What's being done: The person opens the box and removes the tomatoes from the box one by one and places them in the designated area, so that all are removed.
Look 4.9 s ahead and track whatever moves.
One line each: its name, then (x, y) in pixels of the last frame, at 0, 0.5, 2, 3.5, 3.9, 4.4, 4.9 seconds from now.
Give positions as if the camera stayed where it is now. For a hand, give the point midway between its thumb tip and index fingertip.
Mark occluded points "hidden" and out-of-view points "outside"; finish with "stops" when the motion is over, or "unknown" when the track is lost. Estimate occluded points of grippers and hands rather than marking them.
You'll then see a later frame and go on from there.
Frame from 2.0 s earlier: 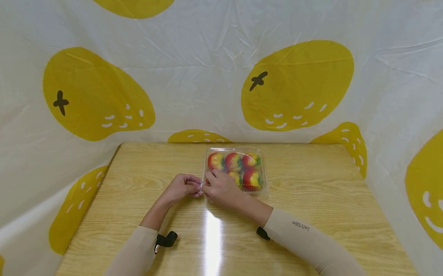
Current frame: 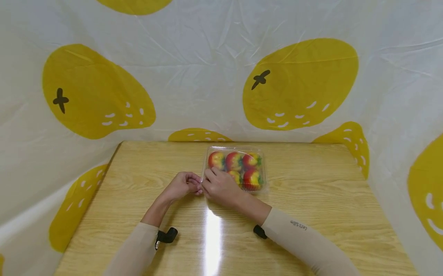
left hand: (204, 186) (205, 186) (205, 184) (206, 172) (215, 173) (230, 176) (247, 182)
right hand: (209, 185) (209, 184) (211, 189) (254, 178) (265, 174) (278, 173) (279, 183)

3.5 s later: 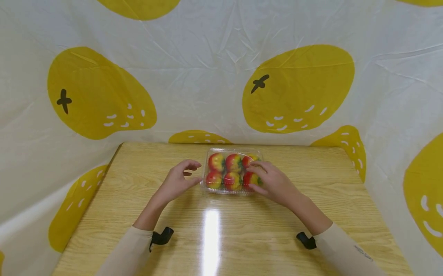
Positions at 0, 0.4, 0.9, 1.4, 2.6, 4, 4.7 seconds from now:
left hand: (206, 173) (214, 174) (230, 177) (246, 183) (265, 196) (265, 194) (265, 191)
right hand: (253, 180) (264, 175) (276, 174) (277, 184) (272, 194) stops

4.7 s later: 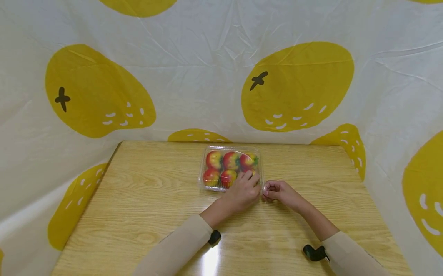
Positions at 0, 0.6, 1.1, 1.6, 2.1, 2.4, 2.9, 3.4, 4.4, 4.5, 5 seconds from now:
left hand: (263, 190) (261, 189) (262, 187) (262, 187) (262, 187) (263, 187) (263, 188) (263, 184) (243, 164) (240, 161) (228, 154)

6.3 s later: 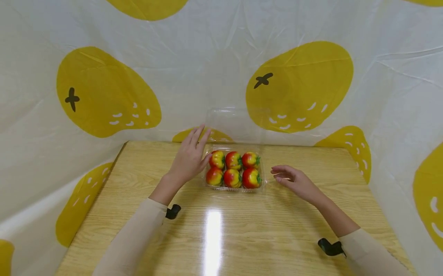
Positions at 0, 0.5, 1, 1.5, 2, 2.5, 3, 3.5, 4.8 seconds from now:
left hand: (214, 143) (210, 147) (207, 156) (206, 162) (207, 165) (208, 168) stops
right hand: (279, 175) (279, 168) (274, 167) (267, 168) (260, 175) (258, 178) (254, 181) (252, 182) (250, 181)

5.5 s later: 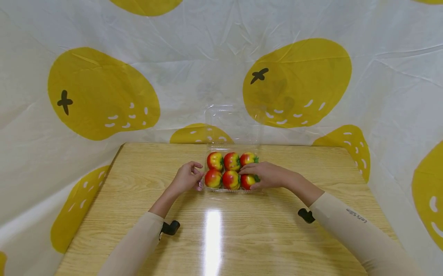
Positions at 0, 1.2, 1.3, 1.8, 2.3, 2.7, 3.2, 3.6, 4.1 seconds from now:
red and yellow tomato: (249, 180) (250, 180) (250, 179) (252, 177) (255, 173) (259, 171) (267, 168) (277, 163) (282, 157)
right hand: (249, 182) (251, 180) (251, 180) (254, 179) (258, 174) (261, 173) (268, 169) (277, 164) (285, 157)

